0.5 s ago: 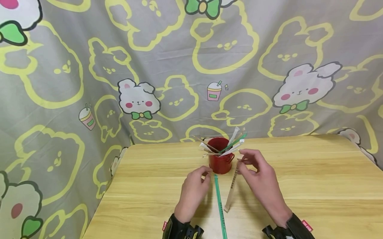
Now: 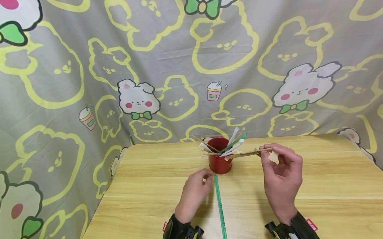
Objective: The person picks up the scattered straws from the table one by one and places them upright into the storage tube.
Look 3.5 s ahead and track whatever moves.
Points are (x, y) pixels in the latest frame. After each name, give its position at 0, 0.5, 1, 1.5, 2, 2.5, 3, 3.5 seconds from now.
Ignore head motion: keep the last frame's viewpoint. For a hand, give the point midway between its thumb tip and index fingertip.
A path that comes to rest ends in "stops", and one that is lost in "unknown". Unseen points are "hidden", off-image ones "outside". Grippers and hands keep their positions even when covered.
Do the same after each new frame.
brown paper-wrapped straw: (248, 154) (239, 153) (231, 156) stops
green wrapped straw: (221, 210) (221, 210) (221, 210) (221, 210) (215, 210) (211, 203) (205, 159) (207, 154)
left hand: (218, 177) (219, 179) (220, 180) (225, 191) (221, 196) (219, 193) (209, 159) (209, 155)
right hand: (273, 152) (262, 156) (243, 160) (241, 162) (241, 163) (239, 164) (238, 165) (237, 166)

